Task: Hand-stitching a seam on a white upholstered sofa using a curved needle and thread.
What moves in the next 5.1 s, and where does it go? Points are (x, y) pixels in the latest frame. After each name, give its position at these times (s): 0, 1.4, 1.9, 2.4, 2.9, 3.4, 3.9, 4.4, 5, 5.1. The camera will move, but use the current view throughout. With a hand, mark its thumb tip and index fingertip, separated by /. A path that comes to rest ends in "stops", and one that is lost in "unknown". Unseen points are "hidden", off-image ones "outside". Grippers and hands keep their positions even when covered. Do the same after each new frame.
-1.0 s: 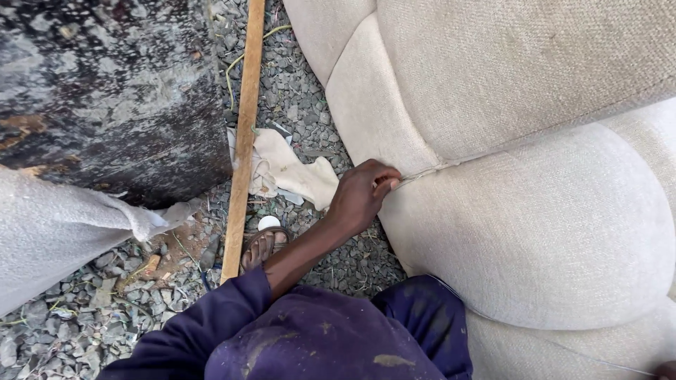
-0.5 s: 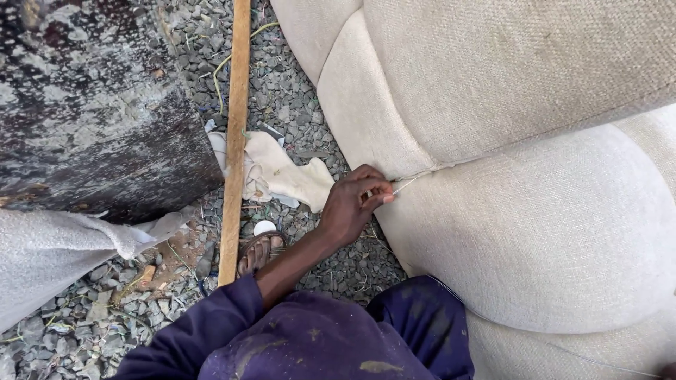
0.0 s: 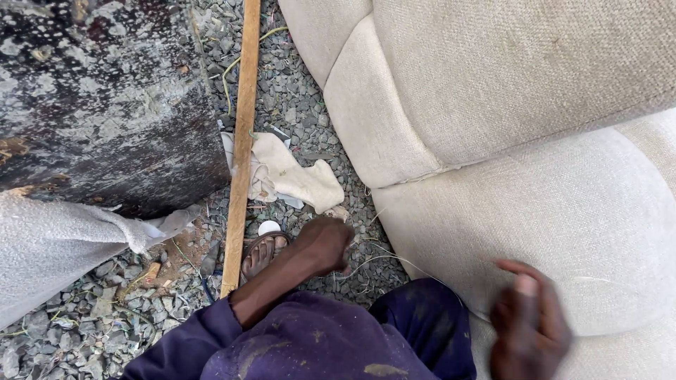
curved metal needle: hidden (426, 199) (439, 186) (441, 185) (429, 181) (423, 177) (409, 181) (415, 176) (396, 221) (390, 217)
thin white sewing thread: (382, 256) (406, 185) (412, 183) (411, 186) (408, 182) (406, 181) (405, 182) (410, 176) (418, 195) (410, 197)
left hand: (344, 268)/(339, 254) (393, 196)/(393, 185) (399, 196)/(400, 192) (396, 198)/(395, 194) (393, 193)/(393, 190) (395, 189)/(396, 185) (398, 178)/(397, 183) (400, 179)/(402, 183) (385, 236)/(383, 240) (382, 233)/(381, 235)
right hand: (533, 281)/(510, 268) (429, 219)/(425, 218) (445, 206)/(441, 206) (445, 205)/(440, 206) (432, 187)/(427, 198) (434, 180)/(424, 194) (420, 185)/(416, 194) (429, 189)/(426, 184) (416, 198)/(421, 177) (415, 191)/(421, 177)

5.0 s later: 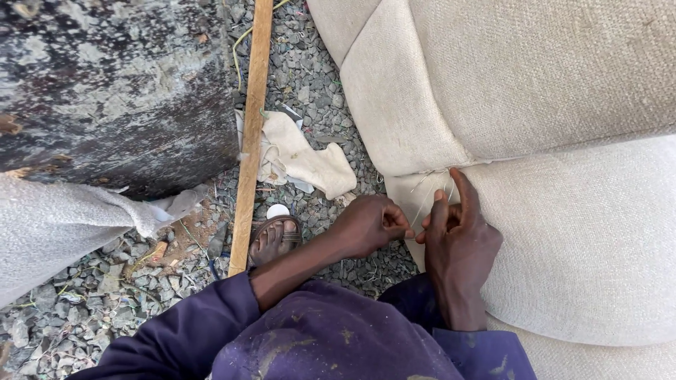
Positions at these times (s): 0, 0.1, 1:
thin white sewing thread: (441, 190) (432, 191) (408, 180)
left hand: (403, 232)/(401, 235) (401, 228)/(398, 230) (389, 191)/(376, 207)
right hand: (445, 194)/(452, 172) (445, 187)/(450, 173) (448, 211)/(462, 189)

